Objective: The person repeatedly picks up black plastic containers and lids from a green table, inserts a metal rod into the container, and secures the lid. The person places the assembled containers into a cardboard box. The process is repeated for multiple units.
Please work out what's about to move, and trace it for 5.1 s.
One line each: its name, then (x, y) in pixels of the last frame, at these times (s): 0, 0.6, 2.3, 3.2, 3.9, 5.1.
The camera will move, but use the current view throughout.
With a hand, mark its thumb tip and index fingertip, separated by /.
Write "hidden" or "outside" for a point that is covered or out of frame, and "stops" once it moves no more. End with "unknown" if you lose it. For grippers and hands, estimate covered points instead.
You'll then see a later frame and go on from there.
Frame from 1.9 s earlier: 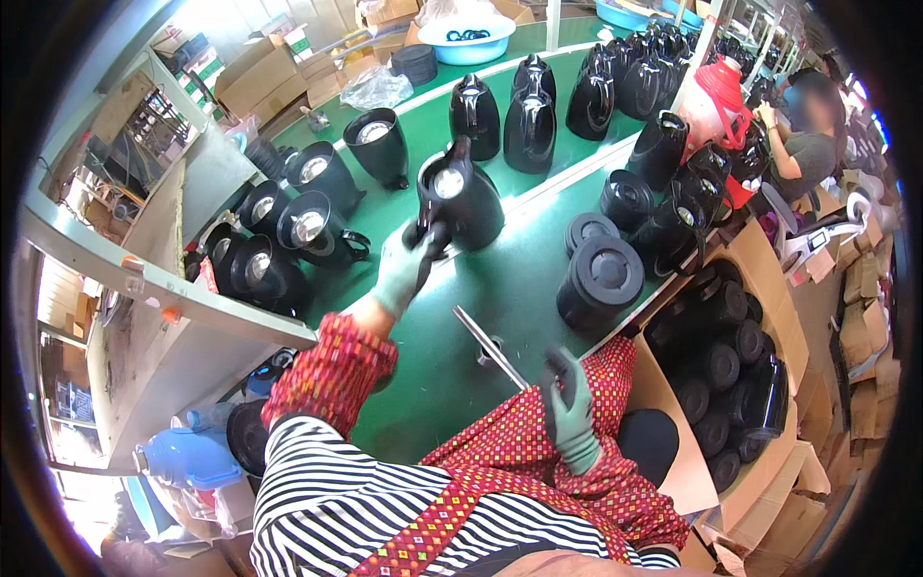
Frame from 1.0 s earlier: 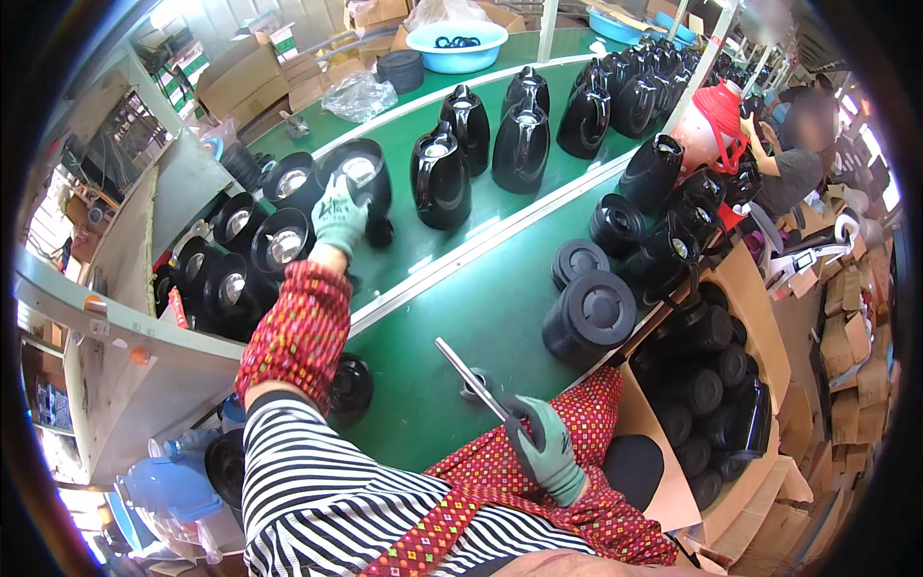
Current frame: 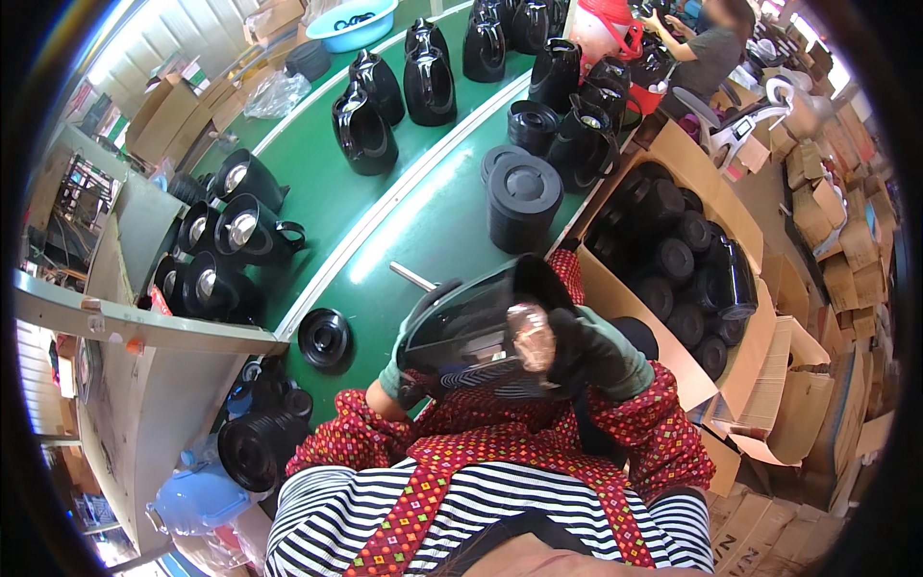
black thermos jug: (483, 329) (433, 306) (627, 379) (601, 380) (585, 397) (599, 390)
round black plastic lid: (525, 185) (519, 188) (656, 390) (650, 394) (659, 414) (588, 356)
metal T-handle wrench: (421, 281) (421, 281) (421, 281) (421, 281) (421, 281) (440, 299)
left hand: (463, 346)/(465, 282) (413, 300)/(446, 285) (531, 346)/(532, 307) (513, 336)/(526, 304) (532, 361)/(554, 346) (405, 310)/(427, 284)
right hand: (560, 327)/(529, 317) (504, 216)/(506, 160) (653, 335)/(610, 324) (665, 369)/(650, 313) (605, 454)/(650, 370) (578, 328)/(578, 325)

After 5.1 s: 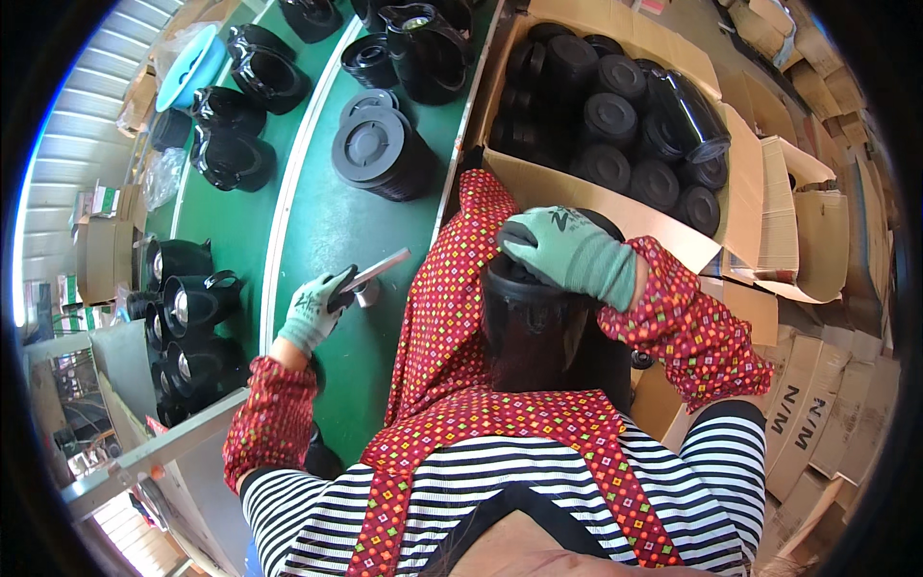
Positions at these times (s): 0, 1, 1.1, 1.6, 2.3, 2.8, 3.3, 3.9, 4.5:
black thermos jug: (535, 325) (552, 219) (558, 218) (570, 303) (547, 225) (596, 291) (564, 264) (534, 260) (530, 285)
round black plastic lid: (531, 273) hidden hidden (560, 310) hidden hidden (548, 289) (538, 280) (525, 276)
metal T-handle wrench: (366, 278) (553, 203) (555, 209) (558, 252) (555, 200) (541, 231) (530, 255) (528, 242) (532, 237)
left hand: (346, 303)/(353, 268) (639, 262)/(633, 241) (640, 274)/(630, 240) (493, 270)/(537, 281) (641, 261)/(638, 213) (633, 281)/(640, 255) (462, 305)/(478, 311) (493, 276)/(506, 211) (498, 237)/(509, 207)
right hand: (504, 246)/(510, 239) (497, 238)/(477, 247) (496, 240)/(483, 252) (531, 239)/(533, 219) (538, 257)/(516, 223) (501, 253)/(465, 236) (537, 290)/(539, 227) (525, 280)/(539, 217) (559, 257)/(551, 198)

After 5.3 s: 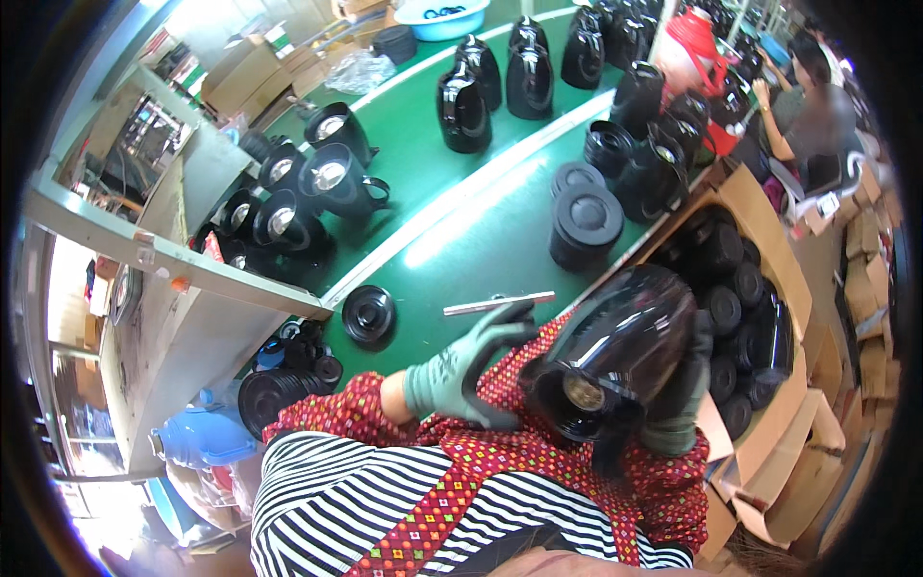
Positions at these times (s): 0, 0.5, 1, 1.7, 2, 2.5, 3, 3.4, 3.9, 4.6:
black thermos jug: (613, 351) (416, 128) (423, 100) stops
black thermos jug: (340, 182) (340, 182) (340, 182) (394, 178) (526, 265) (535, 379) (479, 323) (516, 335) (580, 359) (594, 379)
round black plastic lid: (588, 215) (588, 215) (588, 215) (588, 215) (588, 215) (588, 215) (584, 214) (591, 317) (660, 393) (671, 426)
left hand: (509, 420)/(536, 325) (404, 143)/(404, 149) (428, 114)/(391, 113) (398, 222)/(383, 195) (492, 333)/(487, 310) (500, 376)/(534, 360) (457, 327)/(483, 305) (511, 358)/(542, 343) (540, 335)/(540, 296) (564, 360)/(577, 319)
right hand: (699, 319)/(663, 294) (525, 341)/(534, 306) (528, 342)/(526, 314) (538, 289)/(556, 244) (553, 267)/(546, 246) (619, 378)/(584, 332) (560, 244)/(579, 190) (568, 360)/(607, 269) (670, 369)/(647, 332) (700, 391)/(659, 358)

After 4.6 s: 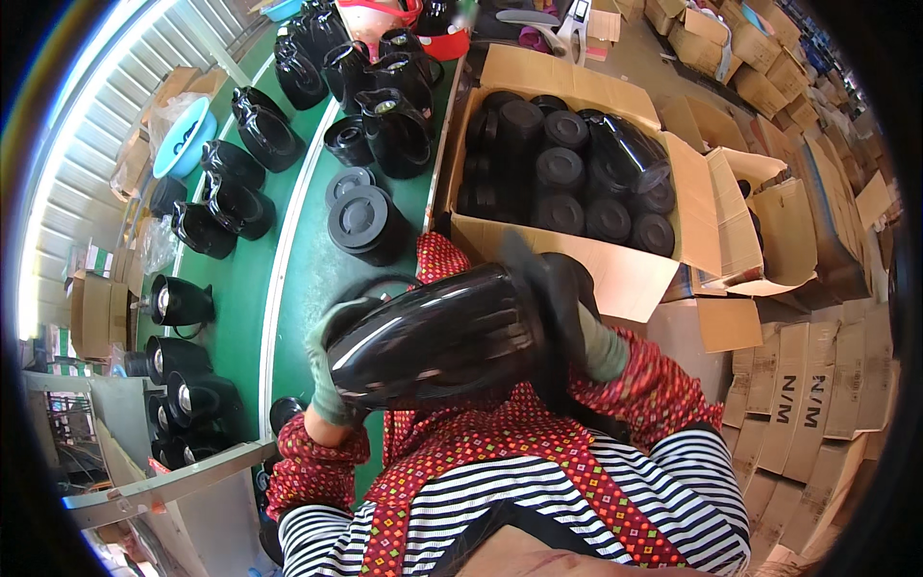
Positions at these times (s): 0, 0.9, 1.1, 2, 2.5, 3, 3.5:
black thermos jug: (437, 339) (443, 345) (451, 358) (513, 298) (522, 309) (539, 344) (509, 361)
round black plastic lid: (538, 317) (528, 345) (532, 374) hidden hidden (541, 284) (498, 301)
metal T-handle wrench: (355, 344) (355, 344) (355, 344) (355, 344) (355, 344) (355, 344) (377, 313)
left hand: (400, 346)/(385, 306) (416, 337)/(431, 306) (437, 338)/(459, 302) (461, 362)/(431, 262) (506, 388)/(499, 327) (422, 398)/(398, 342) (358, 362)/(355, 323)
right hand: (539, 266)/(486, 270) (522, 396)/(476, 303) (505, 423)/(474, 346) (554, 276)/(499, 269) (567, 248)/(510, 261) (511, 288)/(529, 271) (485, 288)/(473, 280)

